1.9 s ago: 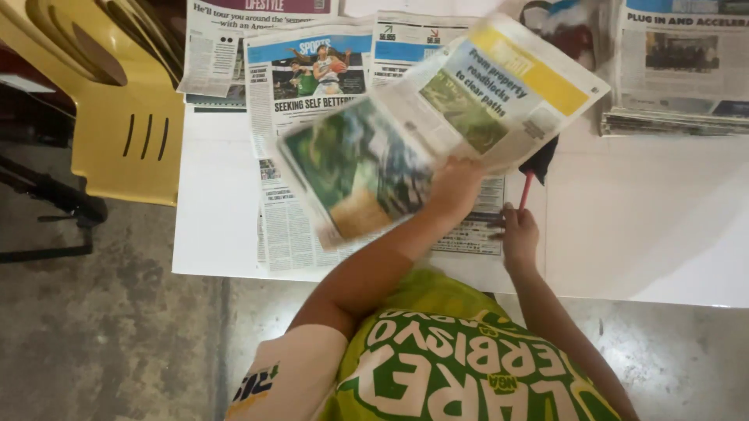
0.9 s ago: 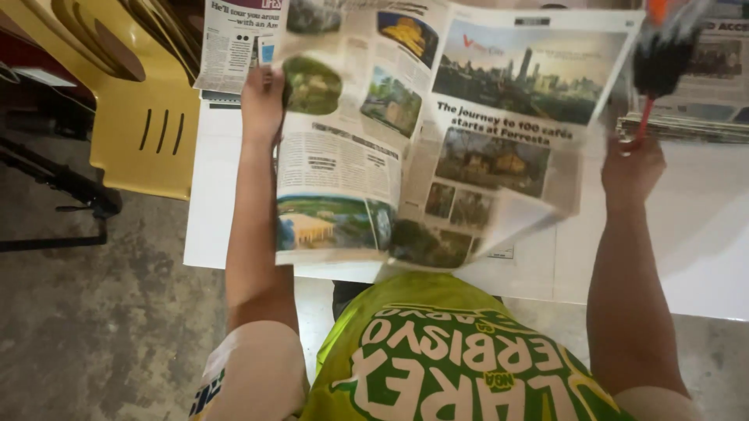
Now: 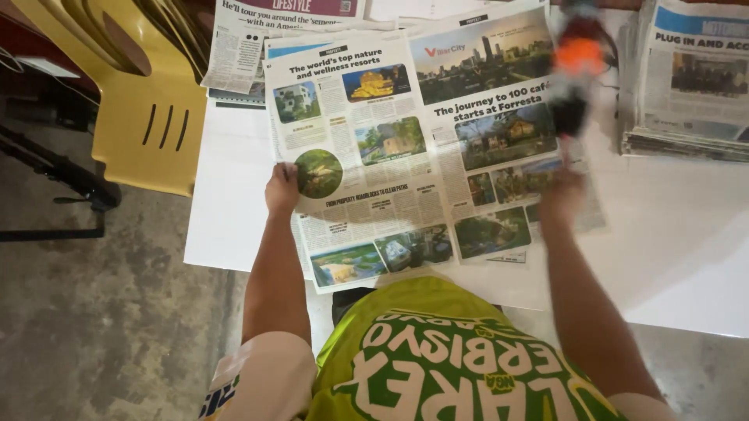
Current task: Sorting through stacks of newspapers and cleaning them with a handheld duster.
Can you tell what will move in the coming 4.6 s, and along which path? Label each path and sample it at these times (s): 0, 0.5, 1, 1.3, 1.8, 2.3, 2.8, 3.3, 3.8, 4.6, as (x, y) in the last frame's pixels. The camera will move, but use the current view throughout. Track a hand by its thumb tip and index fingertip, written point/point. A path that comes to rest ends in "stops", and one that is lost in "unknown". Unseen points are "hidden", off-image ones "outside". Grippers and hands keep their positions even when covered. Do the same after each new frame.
orange, grey and black feather duster: (573, 88) (511, 84) (433, 222) (610, 166) (524, 93) (598, 127) stops
Property newspaper section with yellow header: (421, 152) (432, 152) (435, 154) (434, 154) (425, 147) (479, 153) (529, 137) (532, 135) (407, 127) (433, 147)
left hand: (295, 168)/(287, 173) (302, 174)/(293, 179) (297, 169)/(292, 174) (301, 170)/(289, 170) (290, 171)/(271, 123) (461, 118)/(462, 26) (424, 135)/(418, 120) (438, 143)/(435, 114) (412, 104)/(444, 95) (351, 59)/(349, 62)
right hand: (546, 185)/(553, 167) (526, 177)/(525, 167) (518, 281)/(517, 281) (605, 265)/(604, 252) (553, 187)/(549, 170) (581, 220)/(596, 198) (648, 208)/(600, 175) (683, 166)/(674, 156) (580, 139)/(573, 98) (746, 104)/(713, 105)

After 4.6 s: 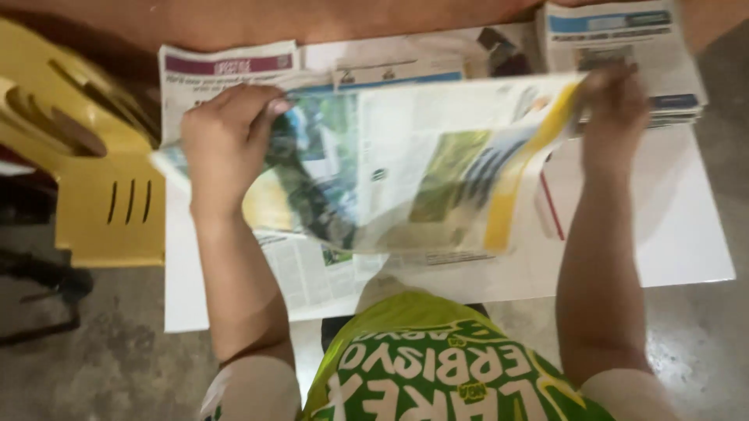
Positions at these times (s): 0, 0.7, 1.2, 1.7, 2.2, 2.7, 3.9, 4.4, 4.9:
Property newspaper section with yellow header: (380, 164) (334, 155) (411, 152) (413, 164) (386, 227) (294, 280) (280, 210) (258, 210) (258, 210)
Sports newspaper section with blue header: (310, 269) (310, 269) (310, 269) (203, 207) (180, 187) (400, 166) (418, 174) stops
Business newspaper section with blue header: (398, 76) (398, 76) (398, 76) (398, 76) (398, 76) (398, 76) (398, 76) (429, 87) (456, 97)
left hand: (280, 100)/(279, 103) (268, 209)/(274, 212) (281, 197)/(244, 201) (199, 165)/(160, 148) (7, 159)/outside unknown
right hand: (624, 75)/(602, 81) (458, 174)/(489, 157) (495, 170)/(488, 162) (478, 178)/(483, 178) (424, 167)/(412, 159) (451, 132)/(450, 123) (467, 157)/(484, 149) (469, 151)/(489, 142) (469, 155)/(491, 151)

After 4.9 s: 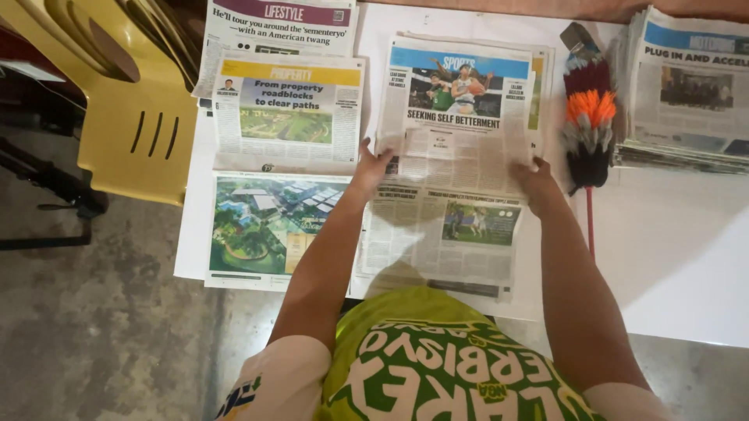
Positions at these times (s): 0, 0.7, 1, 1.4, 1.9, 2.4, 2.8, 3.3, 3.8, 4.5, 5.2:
Sports newspaper section with blue header: (454, 170) (548, 64) (477, 147) (454, 170) (522, 121) (463, 135) (465, 169) (444, 168) (446, 175) (470, 121) (474, 134)
left hand: (393, 151)/(372, 140) (412, 98)/(358, 27) (401, 197)/(380, 172) (389, 191)/(379, 182) (391, 137)/(378, 110) (307, 110)/(329, 84) (335, 165)/(329, 164) (342, 163)/(323, 157) (341, 167)/(327, 150) (332, 148)/(324, 136) (314, 111)/(302, 89)
right hand: (513, 160)/(536, 159) (662, 114)/(711, 82) (516, 205)/(531, 190) (515, 207)/(517, 212) (589, 185)/(615, 172) (417, 228)/(401, 221) (397, 249)/(402, 223) (535, 197)/(567, 185) (526, 196)/(565, 180) (580, 173)/(601, 159) (601, 146)/(633, 145)

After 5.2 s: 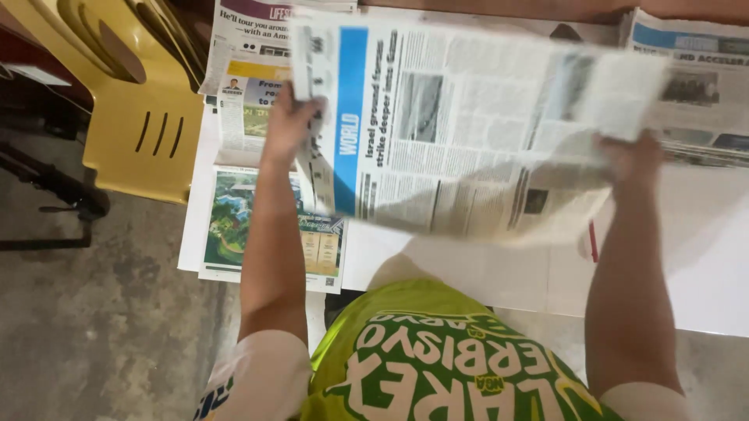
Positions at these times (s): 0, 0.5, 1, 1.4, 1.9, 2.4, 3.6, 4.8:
Property newspaper section with yellow header: (252, 175) (252, 175) (252, 175) (252, 175) (252, 175) (252, 175) (252, 175) (294, 185)
Sports newspaper section with blue header: (474, 129) (436, 171) (501, 176) (485, 183) (502, 156) (522, 109) (460, 167) (498, 179)
left hand: (320, 104)/(308, 84) (348, 133)/(341, 116) (449, 155)/(439, 144) (430, 187)/(431, 176) (428, 164)/(399, 100) (406, 97)/(410, 84) (399, 166)/(386, 147) (377, 181)/(375, 176)
right hand: (597, 140)/(628, 139) (451, 213)/(452, 201) (563, 194)/(562, 192) (526, 205)/(534, 198) (566, 197)/(567, 180) (734, 70)/(687, 37) (499, 176)/(518, 154) (559, 181)/(569, 149)

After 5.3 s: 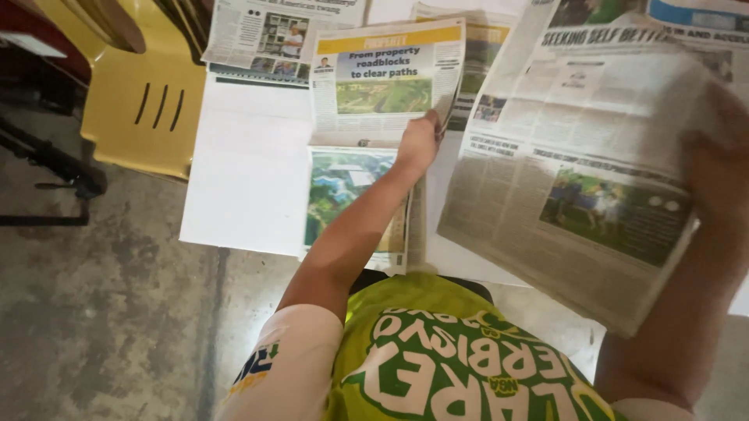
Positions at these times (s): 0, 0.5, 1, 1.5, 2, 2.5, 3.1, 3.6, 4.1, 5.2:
Property newspaper section with yellow header: (374, 146) (431, 130) (431, 222) (407, 207) (347, 138) (347, 145) (441, 139) (448, 151) (471, 136) (444, 139)
Sports newspaper section with blue header: (579, 152) (551, 127) (529, 108) (482, 138) (485, 156) (448, 152) (480, 223) (491, 235) hidden hidden
left hand: (438, 133)/(435, 129) (490, 102)/(481, 107) (442, 96)/(473, 91) (392, 107)/(394, 89) (252, 53)/(247, 37) (313, 64)/(318, 59) (385, 161)/(373, 147) (388, 152)/(377, 142) (410, 107)/(361, 57) (385, 137)/(362, 119)

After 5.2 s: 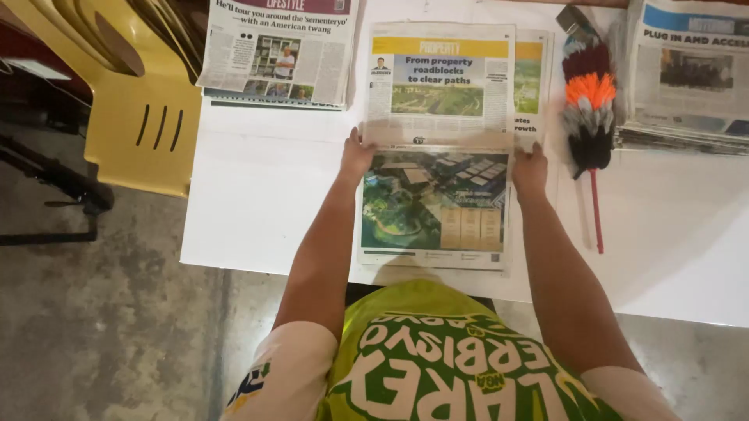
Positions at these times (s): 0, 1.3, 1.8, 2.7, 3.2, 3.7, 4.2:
Property newspaper section with yellow header: (437, 147) (473, 91) (452, 139) (454, 164) (459, 169) (458, 163) (472, 168)
left hand: (379, 145)/(355, 128) (389, 179)/(393, 162) (378, 184)/(370, 182) (376, 198)/(370, 199) (392, 173)/(375, 176) (394, 175)/(392, 171) (401, 189)/(398, 180)
right hand: (517, 149)/(533, 145) (558, 162)/(564, 153) (511, 193)/(519, 191) (508, 210)/(528, 189) (508, 217)/(529, 194) (475, 203)/(477, 186) (439, 247)/(446, 205)

